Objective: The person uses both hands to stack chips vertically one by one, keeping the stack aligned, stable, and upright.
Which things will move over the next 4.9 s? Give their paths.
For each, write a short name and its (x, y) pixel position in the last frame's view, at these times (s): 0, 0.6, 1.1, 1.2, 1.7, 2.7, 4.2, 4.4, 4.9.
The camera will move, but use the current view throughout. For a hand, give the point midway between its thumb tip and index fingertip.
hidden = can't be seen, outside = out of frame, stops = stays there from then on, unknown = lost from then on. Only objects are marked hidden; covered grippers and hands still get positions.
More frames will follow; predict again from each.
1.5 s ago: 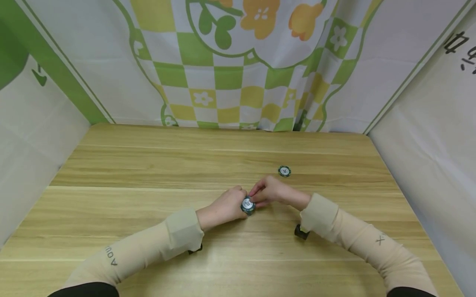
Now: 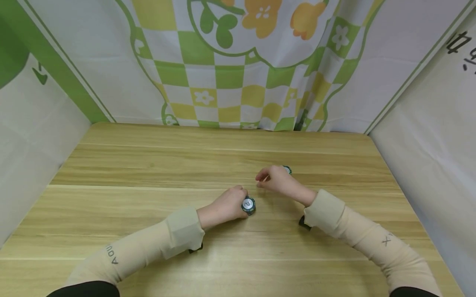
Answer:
green and white poker chip: (287, 170) (287, 170) (287, 170) (283, 170) (283, 171) (283, 181) (256, 199) (254, 200) (251, 202)
right hand: (250, 182) (262, 172) (269, 168) (271, 168) (274, 170) (275, 176) (251, 192) (249, 193) (247, 196)

